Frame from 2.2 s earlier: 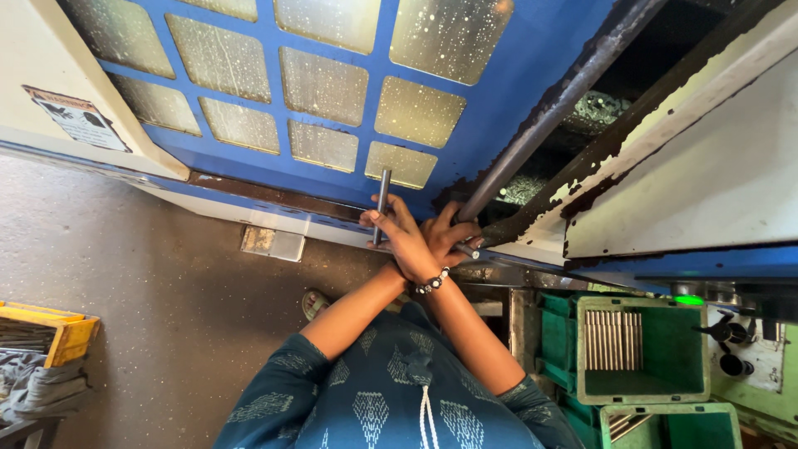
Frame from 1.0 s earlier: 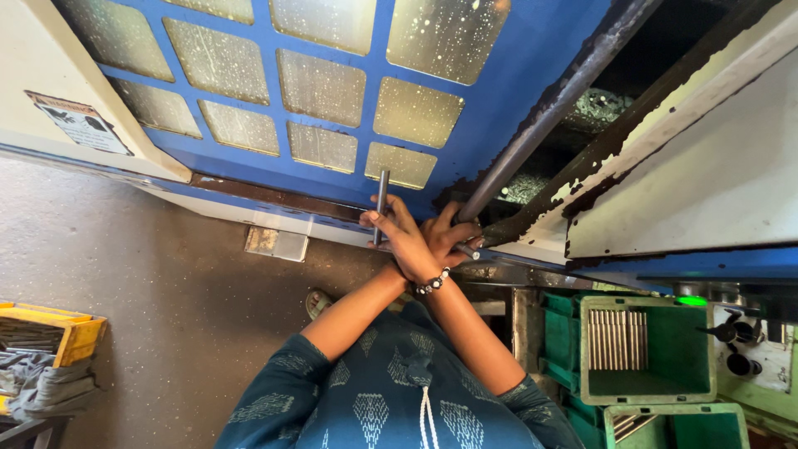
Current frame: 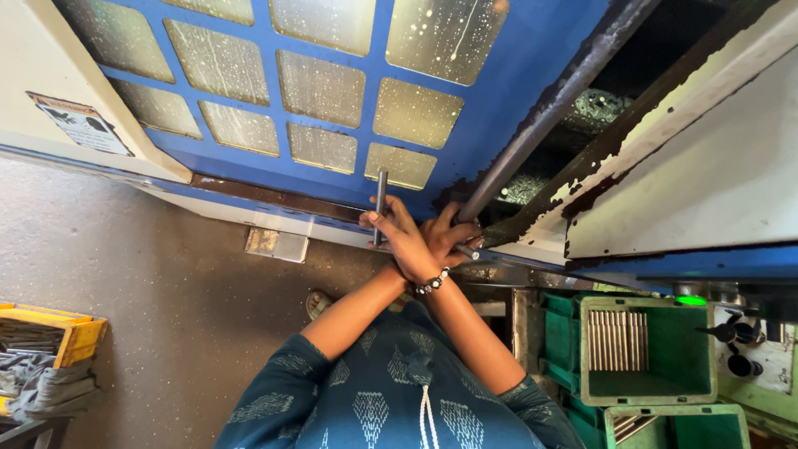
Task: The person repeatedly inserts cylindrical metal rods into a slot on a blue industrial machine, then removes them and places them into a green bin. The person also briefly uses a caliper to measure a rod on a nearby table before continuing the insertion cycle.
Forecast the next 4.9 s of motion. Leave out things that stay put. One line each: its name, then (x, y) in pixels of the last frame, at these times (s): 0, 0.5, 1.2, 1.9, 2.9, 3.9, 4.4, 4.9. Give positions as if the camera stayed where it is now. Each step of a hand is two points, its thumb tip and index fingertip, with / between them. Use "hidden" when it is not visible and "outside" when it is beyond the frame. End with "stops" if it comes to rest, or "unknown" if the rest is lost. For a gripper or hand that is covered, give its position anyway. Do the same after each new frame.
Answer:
dull grey steel rod: (380, 207) (380, 208) (379, 207) (379, 209) (379, 208) (376, 206) (378, 202) (395, 191)
left hand: (479, 244)/(477, 232) (480, 243)/(477, 232) (479, 244)/(476, 233) (479, 243)/(476, 232) (478, 243)/(476, 233) (474, 248)/(477, 233) (476, 251)/(476, 237) (468, 256)/(477, 238)
right hand: (373, 214)/(372, 201) (373, 214)/(372, 201) (374, 214)/(372, 200) (374, 214)/(372, 201) (372, 214)/(371, 200) (369, 213)/(369, 199) (371, 207)/(373, 194) (388, 196)/(392, 184)

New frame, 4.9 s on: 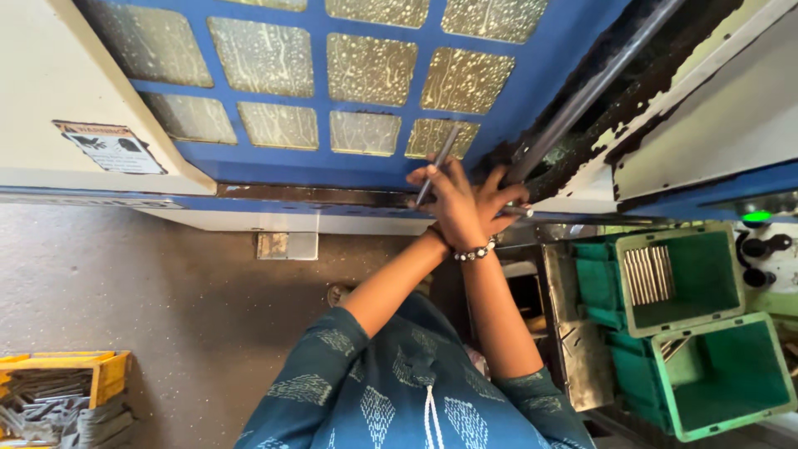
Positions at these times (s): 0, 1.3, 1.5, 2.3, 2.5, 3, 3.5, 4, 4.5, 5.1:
blue sliding machine door with windows: (421, 50) (421, 50) (389, 73) (284, 19) (227, 6) outside outside outside outside (158, 12)
dull grey steel rod: (436, 165) (427, 151) (399, 153) (488, 159) (465, 119) (409, 84) (369, 58) (371, 52) (330, 47) (315, 39)
dull grey steel rod: (515, 211) (505, 212) (481, 213) (404, 208) (364, 198) (331, 193) (333, 194) (346, 189) (313, 180) (269, 184)
shiny machined steel rod: hidden hidden hidden hidden hidden hidden hidden hidden (351, 70) (318, 69)
left hand: (513, 217)/(521, 198) (509, 221)/(513, 202) (491, 219)/(486, 208) (408, 214)/(421, 193) (379, 198)/(389, 178) (354, 183)/(355, 165) (357, 184)/(357, 167) (355, 179)/(347, 147) (309, 180)/(304, 150) (262, 181)/(262, 157)
right hand: (432, 170)/(430, 159) (413, 155)/(413, 147) (381, 162)/(382, 154) (471, 170)/(453, 186) (442, 97)/(437, 116) (341, 40)/(326, 47) (369, 27)/(343, 37) (343, 28)/(322, 31) (323, 64)/(356, 49) (289, 76)/(342, 42)

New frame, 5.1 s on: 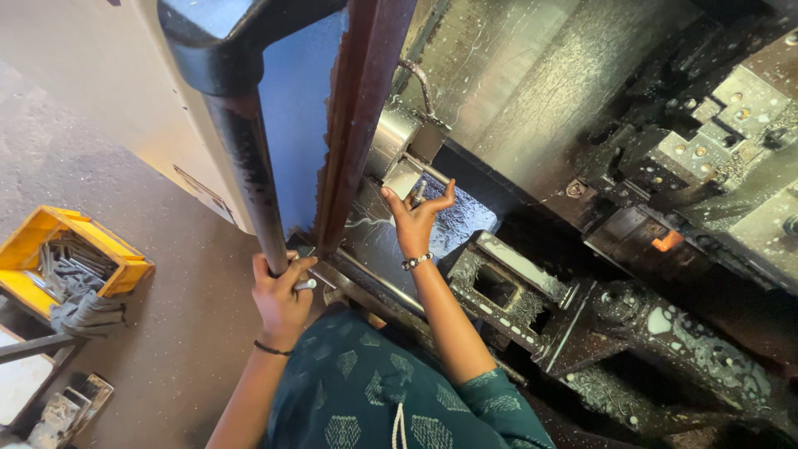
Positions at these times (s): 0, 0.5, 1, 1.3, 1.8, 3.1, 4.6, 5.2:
blue sliding machine door with windows: (293, 131) (298, 134) (282, 156) (325, 156) (409, 216) outside hidden hidden
dull grey steel rod: (303, 284) (296, 280) (282, 240) (293, 218) (428, 328) outside outside outside
shiny machined steel rod: (415, 193) (428, 214) outside outside outside outside outside outside
left hand: (301, 274)/(312, 259) (299, 280)/(314, 265) (297, 244)/(305, 249) (308, 226)/(307, 221) (432, 338)/(436, 348) outside outside outside
right hand: (385, 190)/(452, 180) (406, 213)/(447, 198) outside outside outside outside outside outside

